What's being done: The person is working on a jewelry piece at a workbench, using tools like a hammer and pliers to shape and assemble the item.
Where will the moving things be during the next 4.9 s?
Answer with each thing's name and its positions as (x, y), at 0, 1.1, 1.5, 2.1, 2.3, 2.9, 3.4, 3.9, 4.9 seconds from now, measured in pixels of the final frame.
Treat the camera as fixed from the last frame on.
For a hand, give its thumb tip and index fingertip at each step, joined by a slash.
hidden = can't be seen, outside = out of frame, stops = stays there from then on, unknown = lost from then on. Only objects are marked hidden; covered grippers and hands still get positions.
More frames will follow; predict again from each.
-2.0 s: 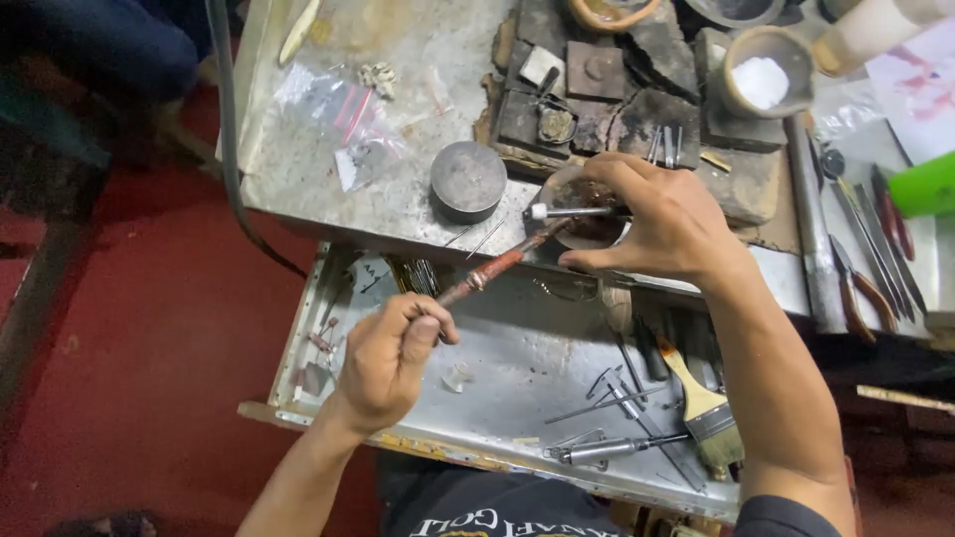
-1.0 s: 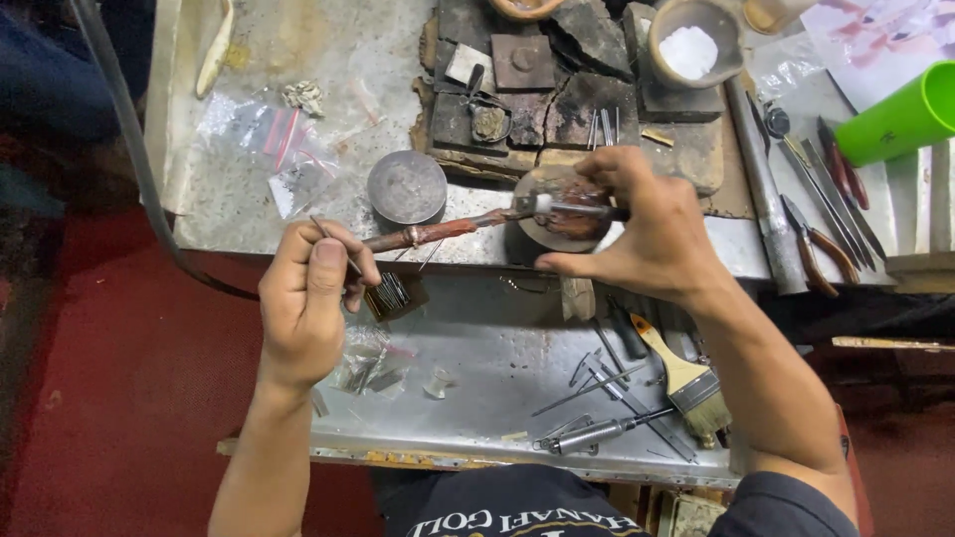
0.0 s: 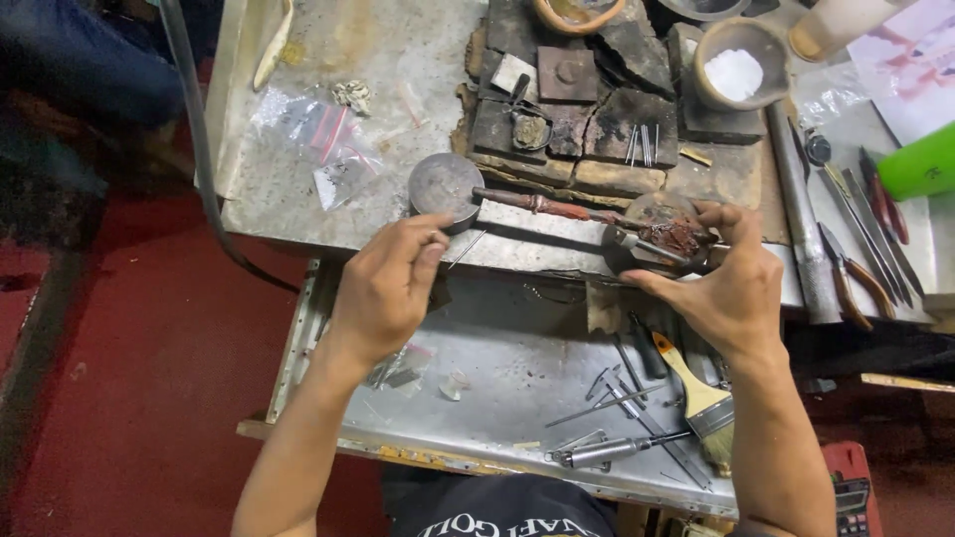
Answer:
small steel hammer: (664, 254) (665, 276) (659, 275) (649, 289) (647, 289) (648, 290) (719, 281) (801, 243) hidden
left hand: (438, 249)/(442, 244) (406, 257)/(396, 265) (474, 230)/(423, 185) (474, 245)/(441, 237) (474, 245)/(438, 231) (406, 196)/(384, 199) (422, 186)/(386, 188) (406, 178)/(374, 178) (408, 166)/(374, 174)
right hand: (633, 276)/(711, 217) (622, 273)/(695, 232) (626, 273)/(694, 228) (629, 289)/(695, 219) (624, 287)/(694, 220) (635, 282)/(696, 222) (709, 273)/(740, 235) (782, 251)/(818, 232) (650, 142)/(657, 101)

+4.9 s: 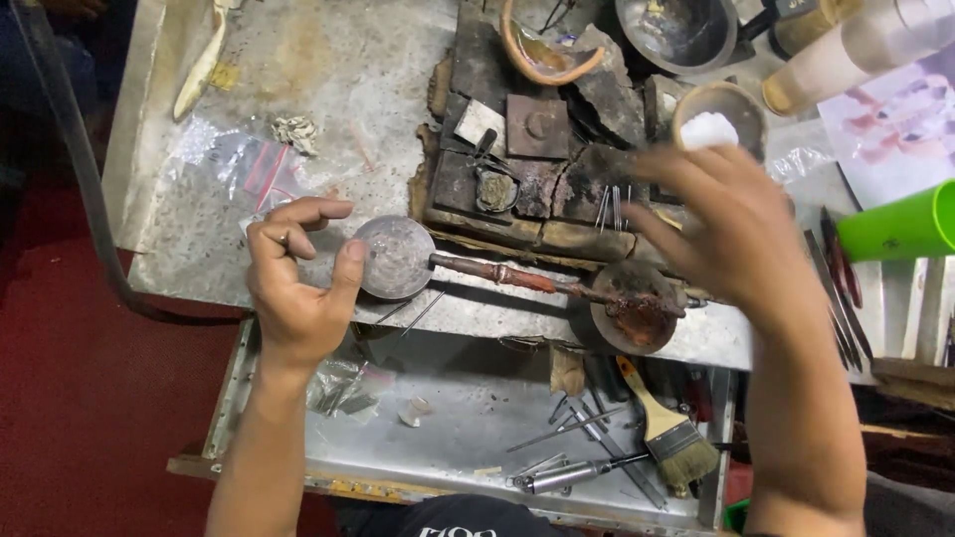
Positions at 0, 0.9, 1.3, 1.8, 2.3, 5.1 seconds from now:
metal mandrel rod with red wax and ring: (540, 283) (540, 283) (540, 283) (479, 269) (486, 277) (542, 288)
square brown metal plate: (537, 127) (438, 286) (389, 310) (403, 289) (414, 278) (405, 257)
small steel hammer: hidden (762, 311) (762, 311) (762, 311) (762, 311) (788, 298)
thin steel punch: (285, 240) (294, 307) hidden hidden hidden hidden
left hand: (351, 242)/(308, 252) (409, 355)/(320, 306) (407, 348)/(333, 348) (443, 312)/(370, 343) (451, 300)/(377, 327) (368, 414)/(364, 404)
right hand: (622, 215)/(631, 172) (459, 326)/(458, 249) (422, 344)/(414, 269) (498, 289)/(507, 262) (502, 292)/(508, 268) (790, 312)/(798, 293)

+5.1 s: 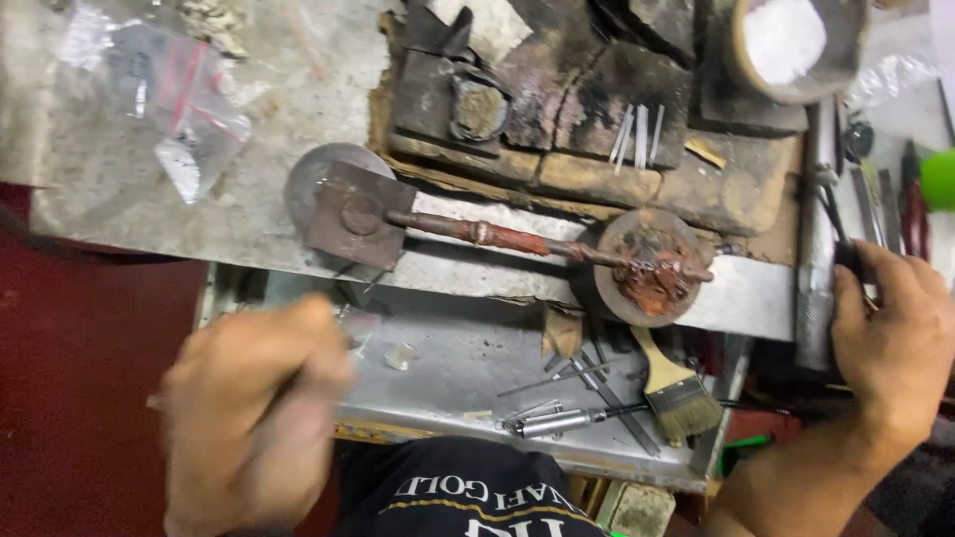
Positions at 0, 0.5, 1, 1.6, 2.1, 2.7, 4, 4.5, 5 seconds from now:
small steel hammer: (846, 254) (827, 263) (802, 275) (801, 253) (790, 255) (785, 259) (717, 319) (593, 292) (602, 298)
thin steel punch: hidden (390, 377) hidden hidden hidden hidden (496, 241) hidden hidden
left hand: (317, 393)/(313, 381) (388, 352)/(418, 318) (487, 247)/(477, 239) (485, 238)/(475, 226) (479, 236)/(467, 221) (476, 233)/(471, 221) (485, 220)/(491, 228) (487, 216)/(493, 222) (504, 218)/(491, 230)
right hand: (844, 270)/(860, 248) (882, 333)/(844, 340) (781, 306)/(798, 294) (780, 294)/(798, 281) (775, 292)/(796, 282) (771, 293)/(797, 281) (739, 357)/(753, 312) (648, 330)/(656, 279) (650, 339)/(662, 296)

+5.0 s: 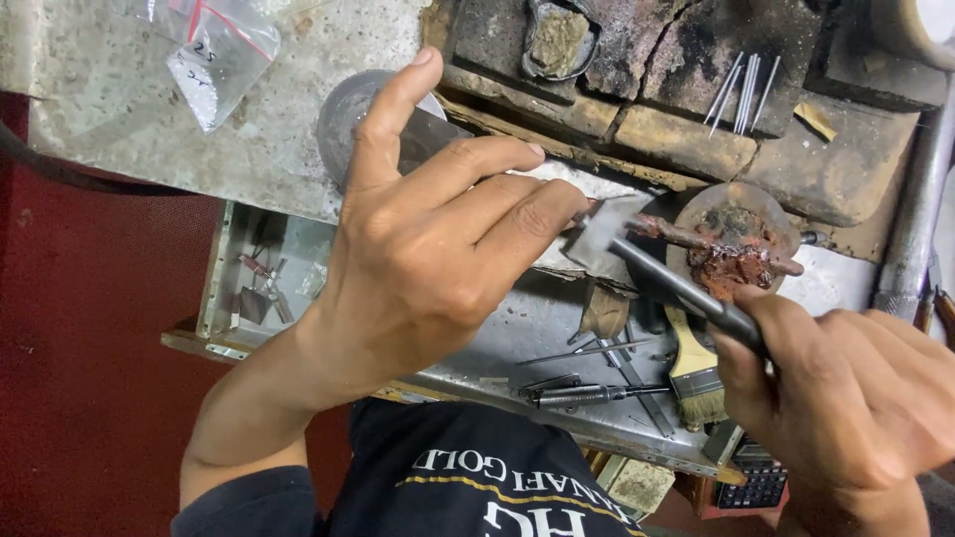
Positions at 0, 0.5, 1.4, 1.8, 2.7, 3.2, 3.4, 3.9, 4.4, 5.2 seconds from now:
small steel hammer: (689, 294) (714, 315) (810, 312) (864, 305) (691, 319) (683, 309) (730, 342) (945, 310) (902, 254) (886, 260)
thin steel punch: hidden hidden (554, 206) (544, 205) (576, 224) (574, 230) (561, 221) (530, 200) (531, 195) (530, 188)
left hand: (581, 185)/(561, 198) (578, 186)/(561, 199) (559, 194)/(559, 198) (551, 194)/(556, 200) (569, 189)/(560, 203) (569, 190)/(568, 202) (564, 198)/(560, 200) (543, 204)/(541, 195) (548, 203)/(552, 189) (548, 195)/(548, 185)
right hand: (728, 343)/(742, 293) (746, 350)/(748, 310) (821, 350)/(843, 308) (867, 339)/(873, 313) (738, 363)/(757, 301) (723, 360)/(751, 300) (775, 379)/(798, 319) (923, 312)/(934, 290) (868, 288)/(884, 262) (858, 288)/(873, 260)

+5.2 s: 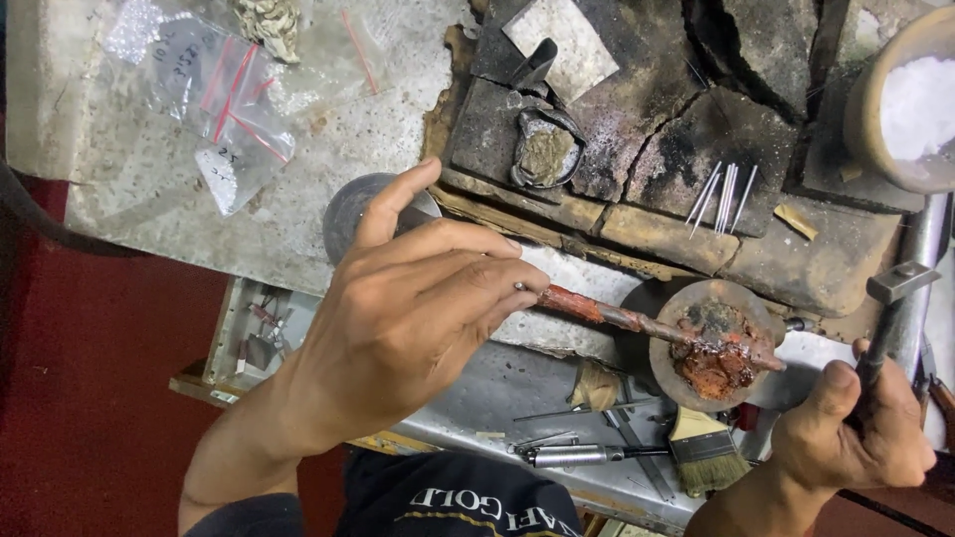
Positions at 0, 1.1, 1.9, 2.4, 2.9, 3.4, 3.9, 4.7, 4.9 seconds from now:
small steel hammer: (879, 343) (701, 389) (855, 371) (844, 368) (820, 366) (792, 379) (684, 376) (865, 371) (863, 362)
thin steel punch: (519, 286) (557, 308) (528, 274) (527, 277) (523, 280) (544, 296) (565, 305) (529, 275) (528, 279)
right hand: (850, 371)/(867, 339) (735, 416)/(755, 352) (865, 412)/(868, 382) (849, 409)/(866, 364) (827, 406)/(850, 364) (800, 415)/(823, 363) (739, 426)/(752, 353) (875, 412)/(866, 381) (867, 402)/(869, 372)

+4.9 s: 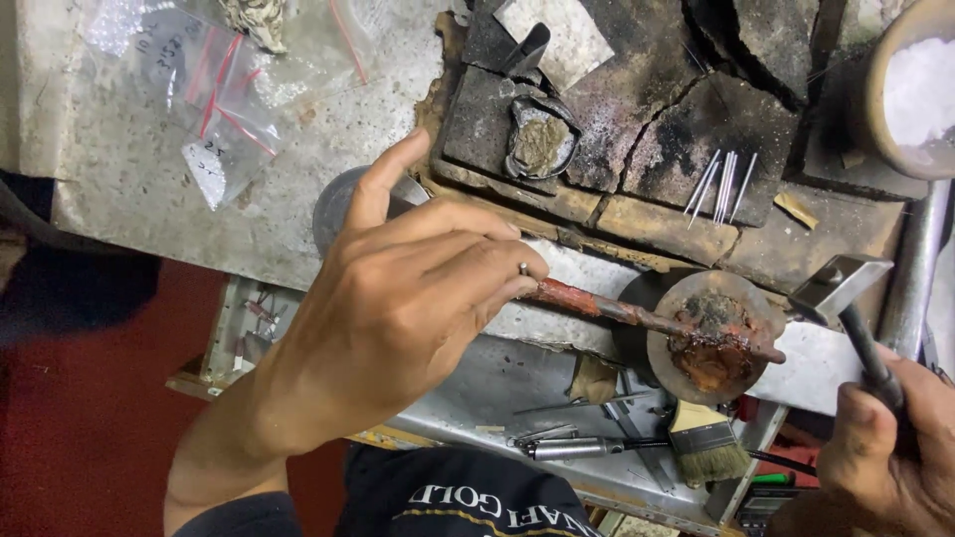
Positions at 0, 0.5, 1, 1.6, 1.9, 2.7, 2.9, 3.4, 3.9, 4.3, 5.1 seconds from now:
metal mandrel rod with red wax and ring: (598, 306) (598, 306) (598, 306) (598, 306) (598, 306) (598, 306) (598, 306) (598, 306) (598, 306) (598, 306) (516, 276)
small steel hammer: (865, 351) (838, 348) (750, 365) (752, 363) (739, 371) (723, 389) (751, 419) (836, 385) (932, 380) (834, 383) (769, 392)
thin steel punch: (524, 268) (527, 271) (526, 259) (524, 265) (533, 273) (554, 289) (560, 293) (528, 271) (418, 287) (306, 303) (203, 185)
left hand: (531, 273)/(523, 278) (533, 271)/(530, 278) (519, 269)/(526, 268) (528, 272)/(531, 270) (524, 266)/(529, 271) (537, 260)/(539, 269) (528, 256)/(537, 278) (520, 271)/(534, 277) (482, 326)/(477, 316) (341, 294)/(353, 281) (206, 182)/(226, 169)
right hand: (870, 390)/(871, 360) (848, 388)/(858, 353) (778, 407)/(797, 343) (783, 400)/(800, 351) (767, 409)/(789, 347) (769, 427)/(789, 348) (745, 412)/(766, 335) (872, 386)/(884, 440) (905, 411)/(905, 386) (849, 402)/(872, 399) (530, 283)/(531, 281)

